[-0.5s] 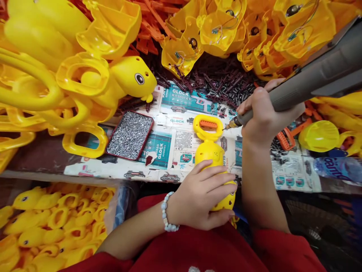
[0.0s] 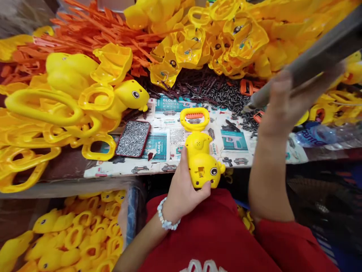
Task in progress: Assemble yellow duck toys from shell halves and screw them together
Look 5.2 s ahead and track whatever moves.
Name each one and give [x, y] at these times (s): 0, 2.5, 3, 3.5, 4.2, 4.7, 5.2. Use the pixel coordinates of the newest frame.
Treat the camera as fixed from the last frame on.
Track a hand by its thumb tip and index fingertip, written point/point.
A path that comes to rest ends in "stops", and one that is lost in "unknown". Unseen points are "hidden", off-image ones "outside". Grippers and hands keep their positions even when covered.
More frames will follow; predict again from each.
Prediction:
assembled yellow duck toy: [199, 151] outside stops
gray electric screwdriver: [308, 64] hidden hidden [290, 135] stops
yellow duck shell half with loop handle: hidden outside [172, 122] [194, 145] stops
dark brown plastic pin: hidden hidden hidden [183, 99] [181, 124] [179, 124] [183, 123]
left hand: [207, 182]/[184, 147] [29, 106]/[25, 112] [165, 164]/[165, 165] [210, 183]/[202, 152] [213, 174]/[200, 150] [214, 171]/[200, 151] [215, 172]/[199, 155]
right hand: [286, 72]/[309, 63] [161, 181]/[160, 178] [223, 119]/[210, 111] [174, 101]/[178, 101] [178, 118]/[183, 124] [175, 117]/[179, 123] [176, 104]/[172, 105]

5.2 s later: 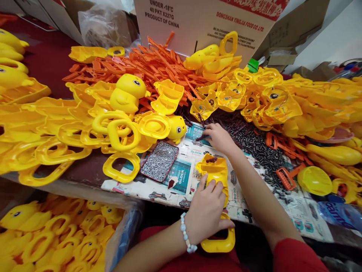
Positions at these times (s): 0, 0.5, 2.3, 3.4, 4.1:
yellow duck shell half with loop handle: [217, 185] [217, 189] [227, 216] [226, 189] [230, 193]
orange plastic lever: hidden hidden [269, 187] [234, 203] [228, 196]
dark brown plastic pin: [203, 138] [225, 162] stops
left hand: [240, 228]/[222, 199] [240, 227]/[222, 198] [192, 202]/[187, 176] [215, 169]/[221, 152] [216, 178]/[226, 161]
right hand: [208, 138]/[204, 137] [232, 163]/[229, 164] [300, 166]/[311, 159] [238, 215]/[234, 195] [237, 209]/[227, 190]

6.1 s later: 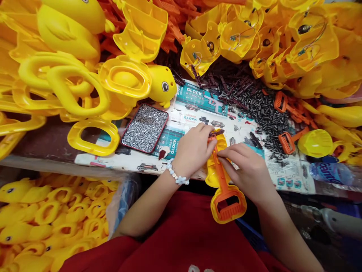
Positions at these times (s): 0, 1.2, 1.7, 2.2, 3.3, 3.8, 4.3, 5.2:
yellow duck shell half with loop handle: [218, 174] [216, 172] [215, 176] [219, 176] [210, 129] [192, 139] [190, 129] [210, 131]
yellow duck shell half with eye: hidden hidden hidden hidden hidden [296, 14] [236, 156] [222, 152]
orange plastic lever: [223, 184] [225, 195] [227, 204] [232, 210] [202, 144] [185, 148] [199, 141] hidden
dark brown plastic pin: hidden hidden hidden hidden [239, 77] [227, 130] [215, 129] [223, 138]
dark brown plastic pin: [218, 132] [215, 136] [216, 140] [216, 145] [251, 90] [229, 123] [223, 120] [233, 133]
small black spring: [218, 155] [209, 145] [208, 147] [211, 151] hidden hidden hidden hidden
left hand: [214, 139]/[214, 132] [204, 148]/[207, 139] [203, 151]/[210, 142] [204, 153]/[211, 143] [178, 164]/[173, 150] [161, 162]/[156, 149] [161, 170]/[174, 154] [190, 182]/[178, 170]
right hand: [222, 156]/[217, 157] [215, 148]/[213, 149] [214, 145]/[212, 148] [218, 150]/[219, 150] [255, 82]/[251, 73] [290, 19]/[283, 33] [269, 148]/[263, 138] [233, 145]/[255, 133]

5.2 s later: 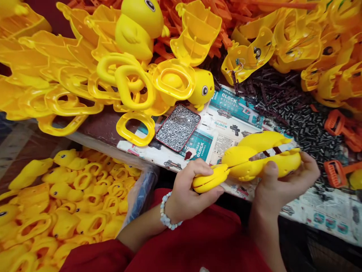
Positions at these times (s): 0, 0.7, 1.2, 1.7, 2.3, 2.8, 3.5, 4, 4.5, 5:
yellow duck shell half with loop handle: [252, 144] [191, 134] [171, 134] [252, 241] [243, 253] [256, 263] [250, 161] [237, 161] [229, 158] [224, 159]
yellow duck shell half with eye: [260, 168] [177, 246] [144, 235] [213, 239] [210, 249] [226, 259] [243, 179] [236, 187] [233, 184] [231, 183]
dark brown plastic pin: [266, 153] [160, 185] [122, 175] hidden hidden hidden hidden hidden hidden hidden
dark brown plastic pin: [277, 150] [217, 204] [146, 171] hidden hidden hidden hidden hidden hidden hidden
right hand: [271, 163]/[302, 154] [234, 184]/[231, 169] [235, 210]/[240, 177] [247, 173]/[252, 161] [247, 189]/[235, 173] [259, 174]/[243, 186] [257, 185]/[261, 160] [225, 201]/[236, 163] [222, 195]/[232, 162] [223, 194]/[230, 161]

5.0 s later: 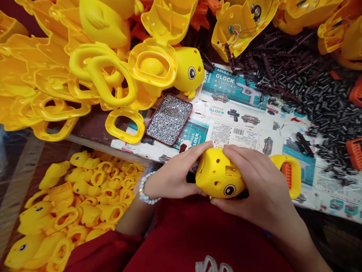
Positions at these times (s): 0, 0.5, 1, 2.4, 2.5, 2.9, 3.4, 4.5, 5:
yellow duck shell half with loop handle: [218, 150] [216, 149] [239, 159] [236, 162] [238, 162] [230, 142] [203, 154] [250, 173] [205, 177]
yellow duck shell half with eye: [225, 175] [223, 177] [236, 186] [234, 188] [236, 187] [214, 172] [205, 186] [246, 195] [205, 212]
orange plastic lever: [287, 175] [284, 172] hidden hidden hidden hidden [119, 81] hidden hidden
left hand: [207, 193]/[213, 142] [209, 189]/[213, 142] [224, 207]/[227, 149] [239, 228]/[226, 150] [237, 216]/[228, 154] [197, 180]/[196, 138] unknown
right hand: [217, 188]/[224, 152] [214, 189]/[222, 154] [261, 171]/[252, 154] [266, 177]/[251, 161] [264, 176]/[251, 160] unknown

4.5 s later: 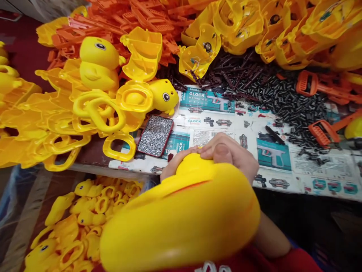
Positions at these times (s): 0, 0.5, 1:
yellow duck shell half with loop handle: [192, 162] [172, 174] [217, 148]
yellow duck shell half with eye: [189, 178] [172, 200] [220, 168]
orange plastic lever: [63, 173] [25, 225] hidden
right hand: [215, 145]/[207, 166] [217, 180]/[218, 181] [276, 179]/[277, 167]

